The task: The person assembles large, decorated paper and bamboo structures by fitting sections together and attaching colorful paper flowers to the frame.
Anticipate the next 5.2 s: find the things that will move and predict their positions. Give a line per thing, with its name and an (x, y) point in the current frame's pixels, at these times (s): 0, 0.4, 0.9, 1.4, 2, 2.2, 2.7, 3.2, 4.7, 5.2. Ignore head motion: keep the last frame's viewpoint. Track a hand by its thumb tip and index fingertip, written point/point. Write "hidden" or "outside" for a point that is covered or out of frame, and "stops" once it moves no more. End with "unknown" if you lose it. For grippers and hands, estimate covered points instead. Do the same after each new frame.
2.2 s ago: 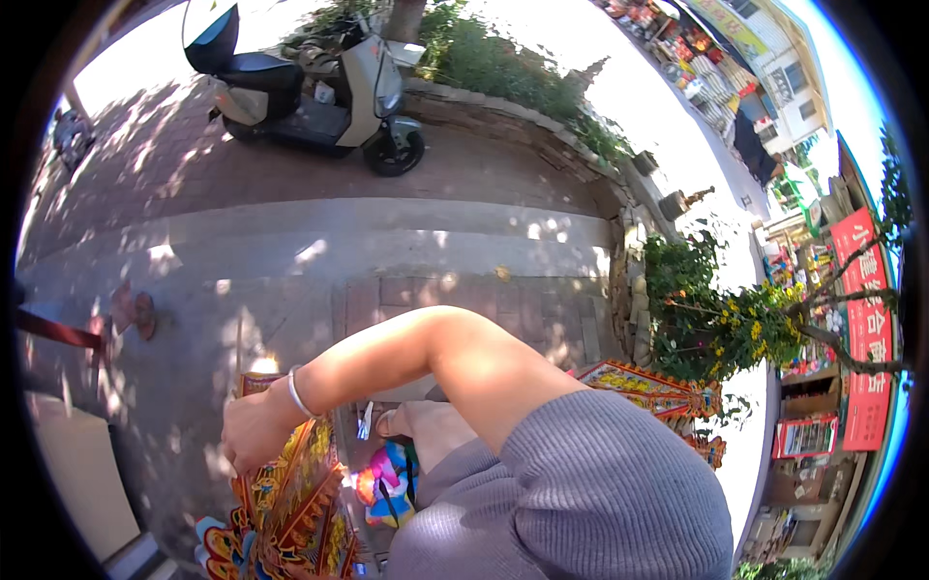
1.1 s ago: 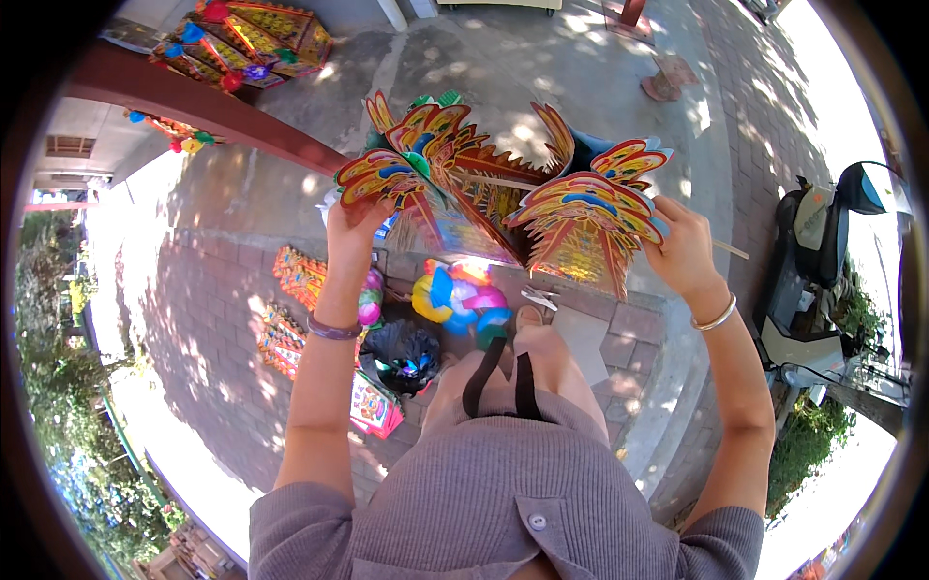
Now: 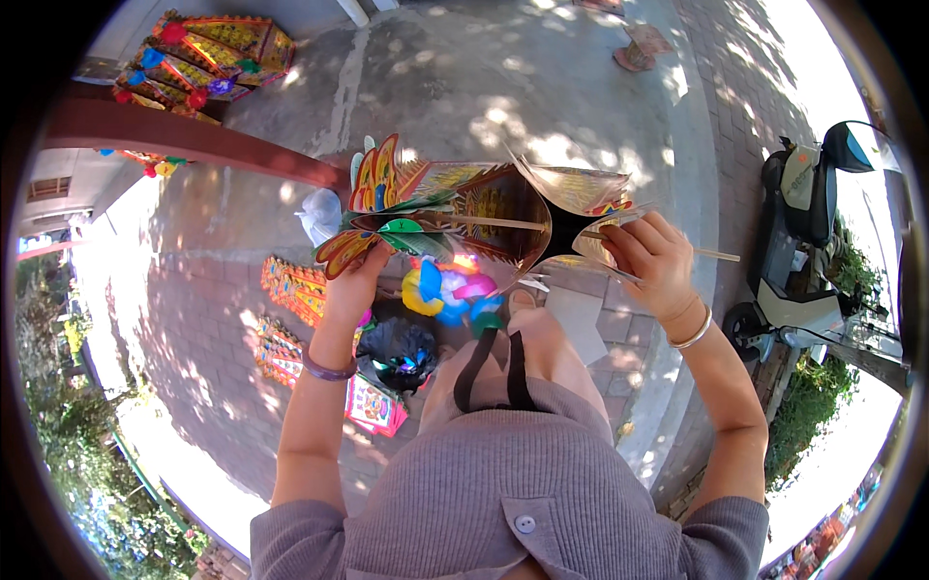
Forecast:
joined gold and silver paper towers: (491, 215) (502, 226) (512, 241) (513, 242) (511, 223) (502, 223) (512, 227) (507, 225) (508, 197) (512, 185)
left hand: (383, 247)/(384, 235) (401, 277)/(399, 262) (408, 307)/(405, 289) (409, 309)/(407, 297) (414, 285)/(414, 269) (412, 275)/(417, 267) (416, 265)/(423, 257) (416, 260)/(423, 252) (571, 257)/(578, 229) (575, 219)/(572, 174)
right hand: (608, 244)/(606, 234) (609, 263)/(609, 253) (618, 305)/(606, 294) (610, 305)/(605, 298) (596, 293)/(590, 299) (591, 286)/(589, 281) (595, 276)/(595, 281) (570, 267)/(570, 252) (634, 218)/(631, 190) (643, 178)/(644, 152)

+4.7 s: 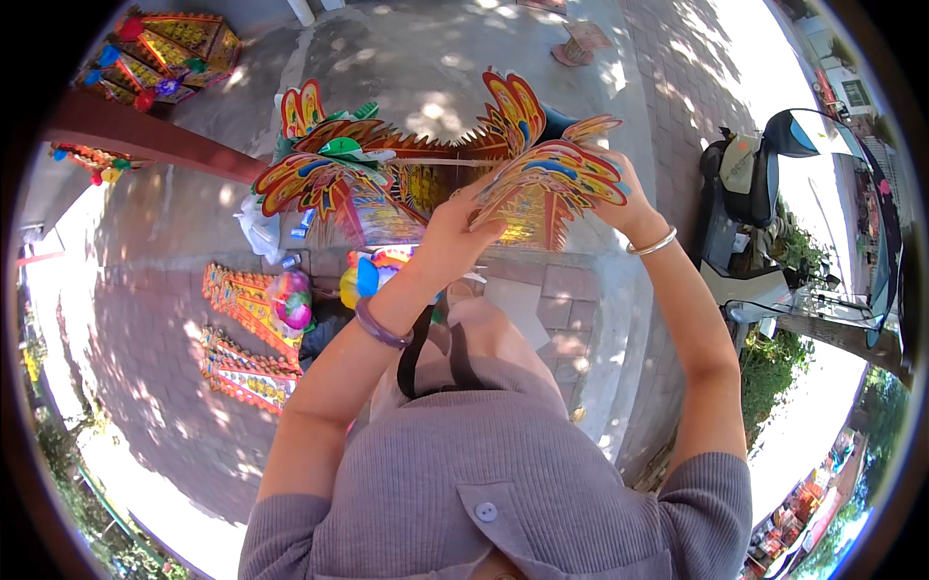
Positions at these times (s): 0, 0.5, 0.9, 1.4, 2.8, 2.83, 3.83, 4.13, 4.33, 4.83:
joined gold and silver paper towers: (443, 181) (447, 171) (468, 163) (467, 165) (450, 166) (449, 166) (465, 167) stops
left hand: (504, 226)/(510, 199) (506, 190)/(503, 148) (307, 138)/(303, 119) (355, 155)/(342, 129) (328, 137)/(318, 127) (326, 135)/(318, 127) (307, 264)/(308, 246) (364, 427)/(370, 414) (366, 430)/(369, 423) (382, 478)/(393, 474)
right hand: (566, 188)/(561, 162) (575, 154)/(576, 130) (612, 123)/(607, 113) (611, 123)/(606, 113) (598, 117)/(593, 105) (599, 117)/(593, 105) (517, 304)/(519, 294) (475, 380)/(479, 372) (467, 392)/(465, 390) (483, 429)/(481, 432)

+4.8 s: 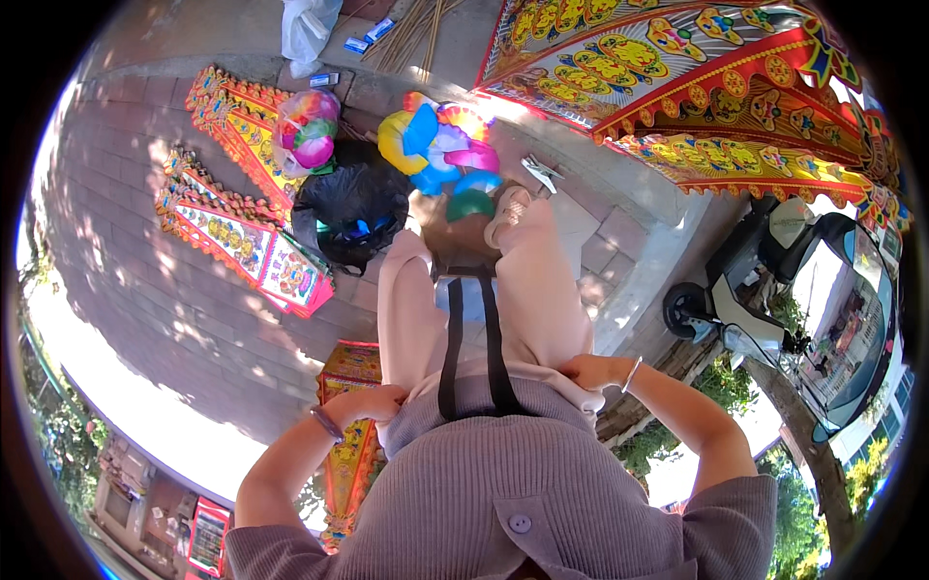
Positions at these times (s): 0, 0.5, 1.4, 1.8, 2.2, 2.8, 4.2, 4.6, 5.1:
joined gold and silver paper towers: (675, 94) (675, 94) (675, 94) (675, 94) (675, 94) (675, 94) (675, 53) (681, 61) (676, 71)
wooden-handled awl: hidden (361, 131) (361, 131) (358, 131) (349, 131) (407, 122) (786, 60) stops
left hand: (403, 412)/(413, 406) (417, 323)/(424, 324) (402, 219)/(410, 210) (362, 139)/(362, 132) (373, 128)/(369, 131) (404, 121)/(398, 119) unknown
right hand: (562, 380)/(550, 379) (534, 247)/(532, 242) (527, 274)/(520, 273) (528, 248)/(519, 247) (530, 219)/(522, 217) (477, 168)/(476, 140) (783, 85)/(807, 66) stops

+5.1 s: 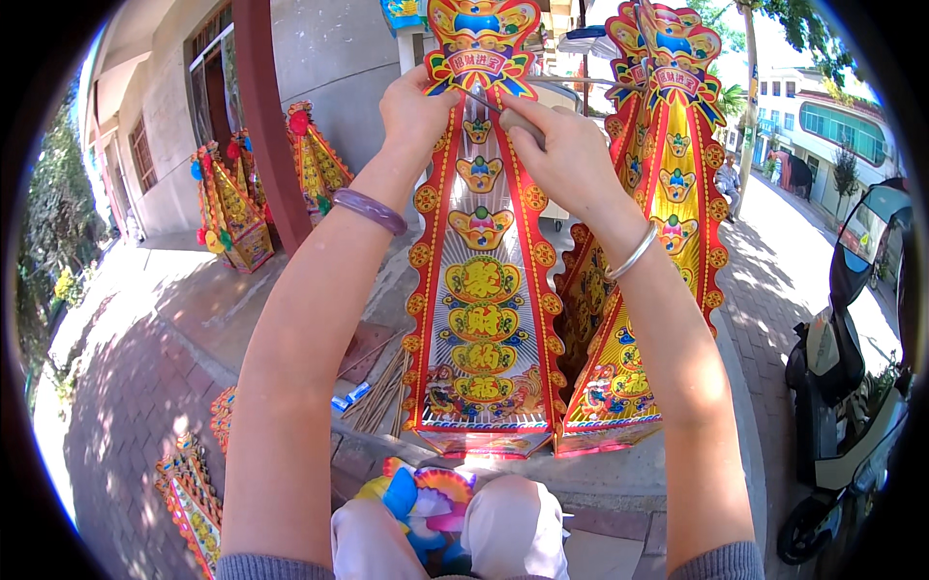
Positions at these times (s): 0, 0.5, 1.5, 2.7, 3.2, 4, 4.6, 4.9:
joined gold and silver paper towers: (559, 283) (559, 281) (561, 275) (582, 304) (594, 289) stops
wooden-handled awl: (512, 119) (510, 118) (512, 105) (568, 126) (605, 107) (625, 108) stops
left hand: (457, 91)/(449, 73) (456, 92)/(449, 72) (456, 91)/(446, 72) (523, 98)/(502, 57) (625, 120)/(618, 88) (640, 123)/(644, 96) stops
right hand: (518, 128)/(511, 102) (517, 128)/(516, 105) (513, 112)/(509, 93) (588, 126)/(584, 106) (690, 105)/(712, 93) (675, 98)/(680, 85) stops

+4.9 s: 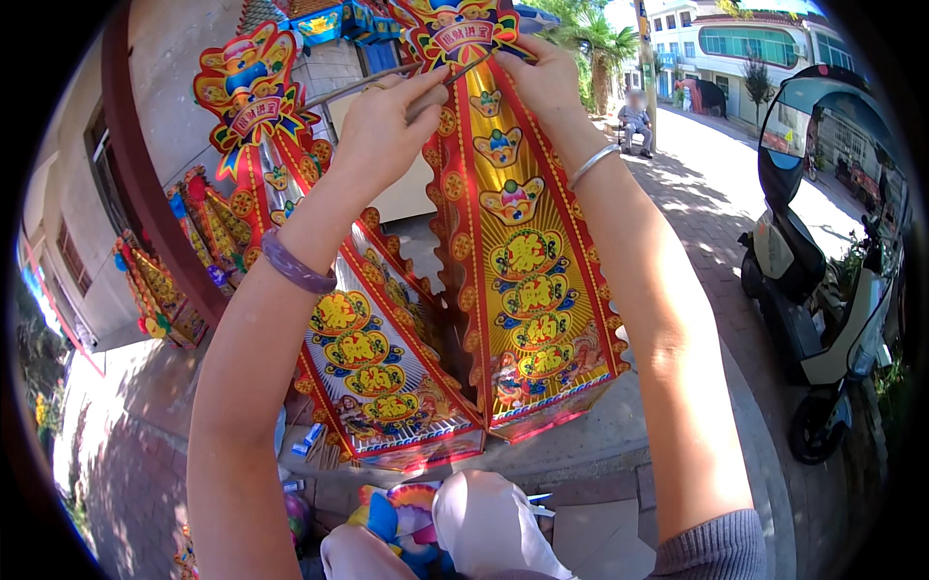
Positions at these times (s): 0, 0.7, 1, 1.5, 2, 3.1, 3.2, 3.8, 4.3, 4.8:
joined gold and silver paper towers: (453, 283) (457, 287) (459, 288) (454, 293) (457, 288) (452, 286) (452, 289) (435, 295) (435, 295) (472, 328)
wooden-handled awl: (437, 91) (446, 76) (463, 72) (447, 70) (456, 63) (439, 70) (428, 79) (421, 357) (424, 442) (403, 455)
left hand: (433, 106)/(442, 72) (435, 92)/(455, 65) (441, 87)/(463, 57) (435, 82)/(460, 55) (437, 75)/(462, 52) (437, 83)/(446, 50) (428, 90)/(432, 61) (425, 388)/(405, 347) (351, 442)/(309, 417) (358, 444)/(349, 433)
right hand: (495, 55)/(503, 39) (503, 57)/(501, 40) (505, 55)/(503, 38) (503, 55)/(501, 39) (497, 53)/(498, 40) (500, 53)/(507, 50) (500, 55)/(509, 51) (422, 371)/(419, 365) (425, 457)/(426, 431) (405, 467)/(397, 447)

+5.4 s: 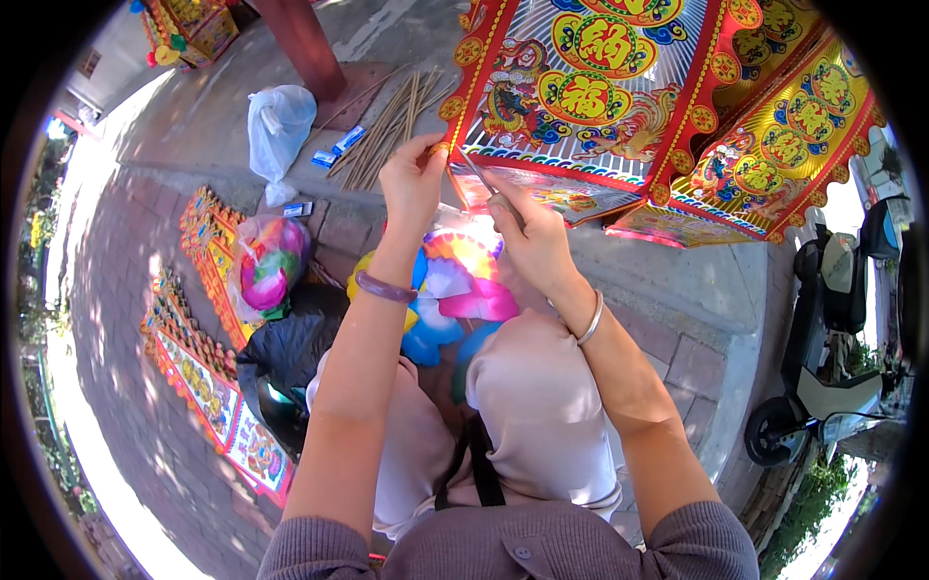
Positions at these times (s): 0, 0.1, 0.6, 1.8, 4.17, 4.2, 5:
joined gold and silver paper towers: (668, 109) (669, 111) (665, 114) (661, 121) (666, 149) (673, 152) (645, 143)
wooden-handled awl: (498, 197) (496, 196) (493, 192) (485, 201) (616, 254) (636, 257) (664, 252)
left hand: (441, 150)/(439, 137) (442, 151)/(441, 137) (440, 152)/(442, 133) (439, 159)/(436, 145) (419, 129)/(409, 111) (422, 128)/(411, 109) (600, 184)/(598, 173)
right hand: (494, 213)/(492, 180) (493, 212)/(491, 180) (488, 210)/(487, 178) (486, 217)/(485, 190) (609, 273)/(611, 238) (630, 275)/(633, 241) (658, 271)/(666, 243)

